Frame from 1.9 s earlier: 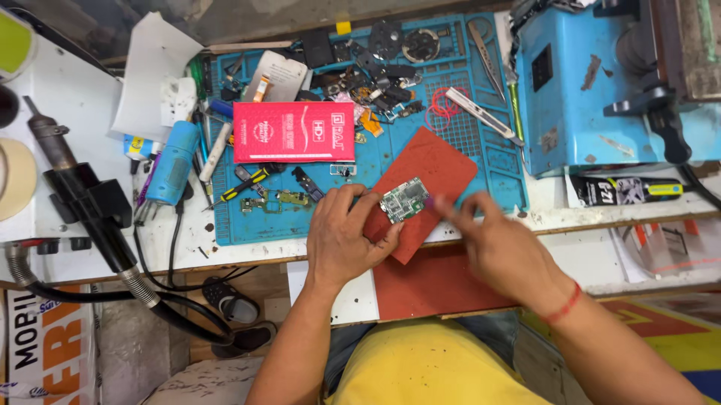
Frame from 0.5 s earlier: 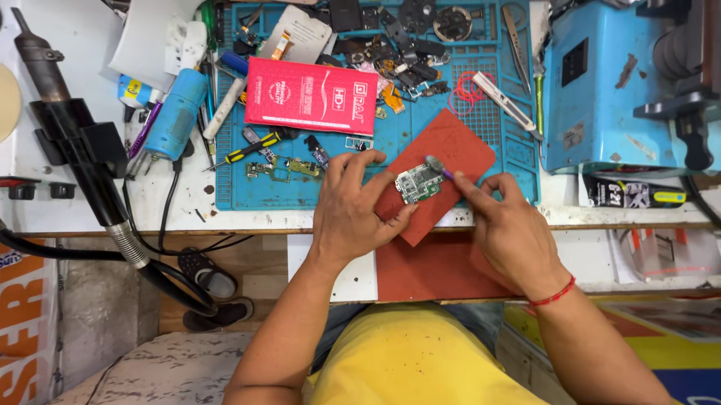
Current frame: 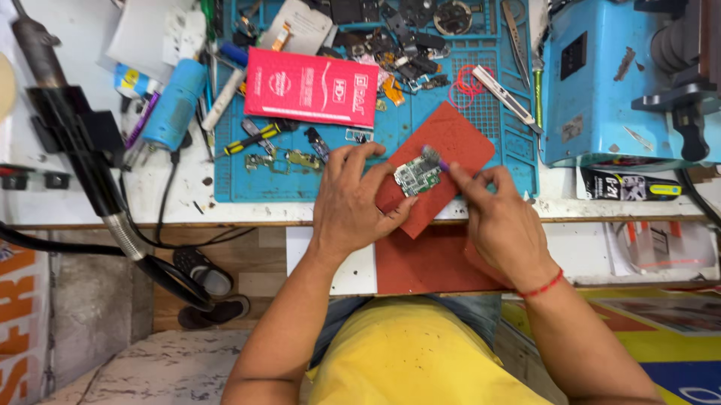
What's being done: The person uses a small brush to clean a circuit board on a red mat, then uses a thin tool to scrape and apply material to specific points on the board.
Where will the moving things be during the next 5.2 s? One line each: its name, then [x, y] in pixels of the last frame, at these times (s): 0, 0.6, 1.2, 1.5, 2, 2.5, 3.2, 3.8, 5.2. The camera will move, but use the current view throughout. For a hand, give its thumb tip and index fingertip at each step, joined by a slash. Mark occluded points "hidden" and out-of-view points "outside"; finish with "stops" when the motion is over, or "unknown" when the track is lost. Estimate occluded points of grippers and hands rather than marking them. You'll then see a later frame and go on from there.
purple-handled toothbrush: [448, 169] [422, 195] [436, 177] [429, 203] [417, 185] [443, 192] [436, 190] [443, 185] [440, 178]
left hand: [409, 201]/[388, 169] [409, 202]/[390, 166] [409, 205]/[390, 169] [411, 206]/[390, 165] [406, 208]/[388, 163] [402, 205]/[388, 175] [401, 213]/[402, 195] [400, 215]/[404, 200] [398, 206]/[403, 190]
right hand: [473, 200]/[451, 166] [449, 227]/[427, 197] [464, 206]/[435, 174] [466, 235]/[434, 201] [446, 230]/[423, 185] [463, 224]/[440, 185] [465, 221]/[436, 187] [468, 215]/[442, 182] [464, 216]/[439, 176]

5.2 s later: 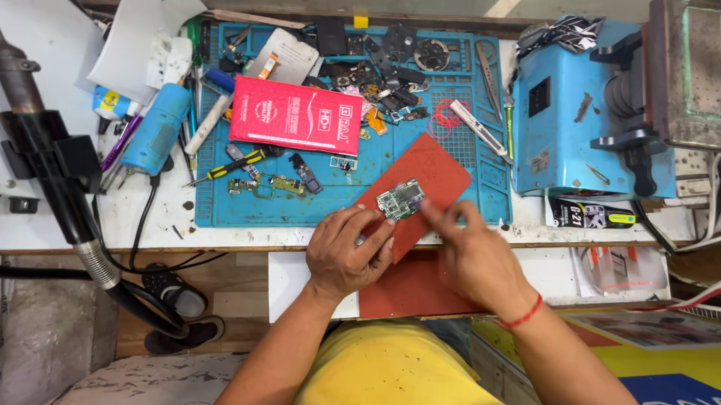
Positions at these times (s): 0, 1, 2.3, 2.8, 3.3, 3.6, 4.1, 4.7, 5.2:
purple-handled toothbrush: [426, 207] [408, 218] [431, 213] [418, 222] [411, 221] [429, 208] [435, 199] [425, 216] [426, 231]
small green circuit board: [400, 200] [403, 205] [409, 207] [407, 204] [405, 203] [404, 203] [405, 205] [410, 201] [439, 198]
left hand: [387, 234]/[392, 219] [388, 237]/[390, 227] [403, 225]/[378, 199] [404, 225]/[379, 199] [403, 226]/[379, 200] [401, 224]/[377, 201] [400, 226]/[376, 203] [404, 224]/[379, 200] [405, 237]/[395, 214]
right hand: [449, 244]/[424, 205] [424, 253]/[412, 217] [454, 249]/[433, 211] [437, 250]/[413, 219] [438, 250]/[412, 221] [452, 232]/[425, 203] [457, 226]/[437, 193] [449, 248]/[429, 216] [439, 269]/[436, 232]

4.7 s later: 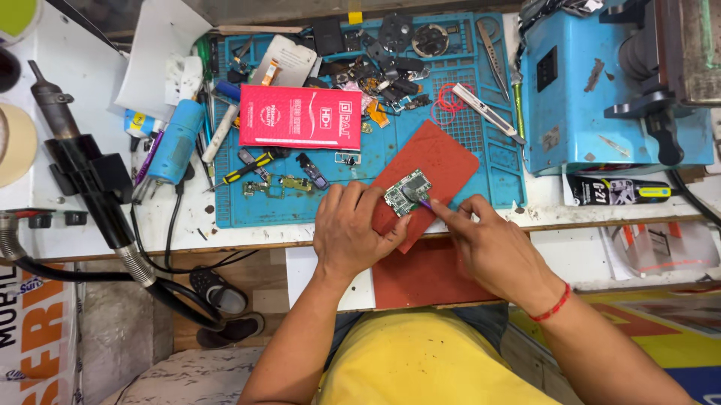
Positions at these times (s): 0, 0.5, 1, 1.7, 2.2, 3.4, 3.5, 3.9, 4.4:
purple-handled toothbrush: [430, 206] [432, 221] [422, 246] [369, 224] [364, 215] [359, 214] [361, 214] [352, 208] [362, 217]
small green circuit board: [407, 192] [436, 186] [436, 186] [402, 190] [394, 186] [391, 190] stops
left hand: [407, 215]/[380, 193] [410, 229]/[398, 206] [402, 258]/[410, 256] [347, 261]/[353, 239] [344, 267]/[354, 232] [344, 258]/[351, 228] [342, 254]/[350, 226] [340, 251]/[349, 224] [342, 250]/[352, 221]
right hand: [457, 237]/[435, 206] [448, 259]/[442, 222] [440, 264]/[445, 219] [423, 204]/[416, 158] [418, 197]/[408, 163] [418, 199]/[405, 167] [418, 200]/[406, 168] [417, 200]/[405, 168] [419, 190]/[406, 166]

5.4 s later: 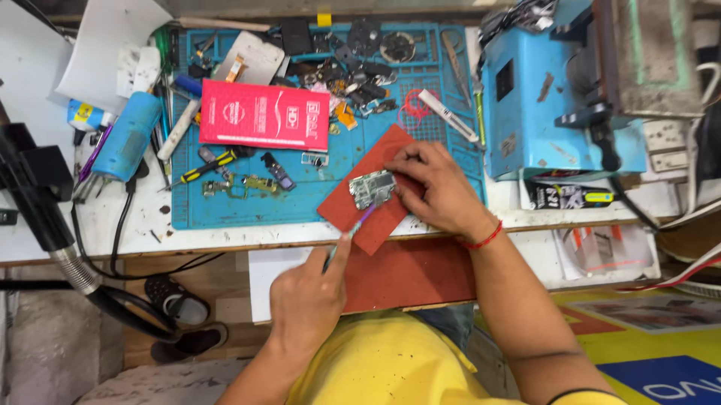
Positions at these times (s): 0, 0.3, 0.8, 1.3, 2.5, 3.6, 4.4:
purple-handled toothbrush: [358, 224] [363, 223] [358, 215] [330, 205] [352, 215] [349, 213] [341, 191]
left hand: [334, 268]/[347, 232] [337, 259]/[349, 223] [340, 256]/[350, 218] [317, 251]/[330, 222] [323, 245]/[339, 220] [321, 243]/[336, 217] [322, 232]/[331, 204]

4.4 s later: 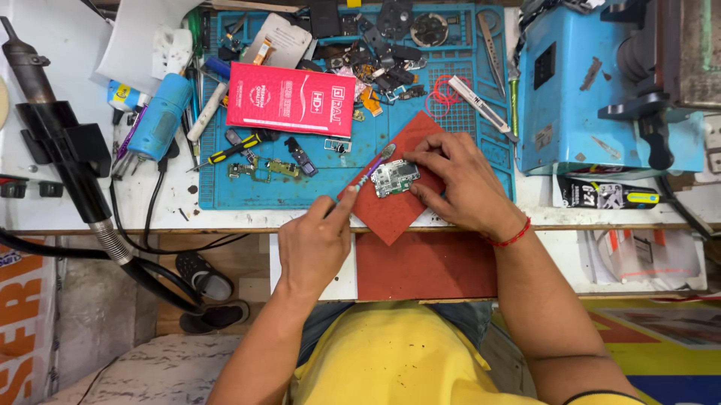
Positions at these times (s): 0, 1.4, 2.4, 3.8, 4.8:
purple-handled toothbrush: [360, 183] [353, 195] [368, 213] [359, 209] [450, 193]
left hand: [339, 224]/[350, 196] [335, 238]/[350, 213] [339, 238]/[353, 214] [334, 241]/[349, 214] [409, 204]/[385, 173]
right hand: [414, 190]/[408, 155] [419, 178]/[407, 153] [419, 181]/[406, 158] [415, 182]/[403, 160] [461, 229]/[447, 188]

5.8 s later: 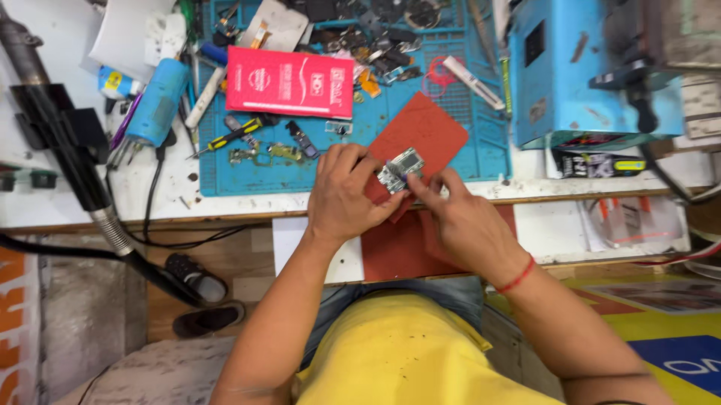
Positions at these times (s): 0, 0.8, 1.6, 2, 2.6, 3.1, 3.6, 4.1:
purple-handled toothbrush: [417, 189] [431, 179] [429, 164] [412, 185] [430, 175] [421, 174] [427, 188] [432, 177]
right hand: [432, 209]/[413, 176] [450, 195]/[422, 169] [449, 190]/[418, 164] [439, 206]/[407, 180] [442, 207]/[412, 179] [447, 197]/[418, 166] [456, 212]/[427, 176] [460, 201]/[434, 165]

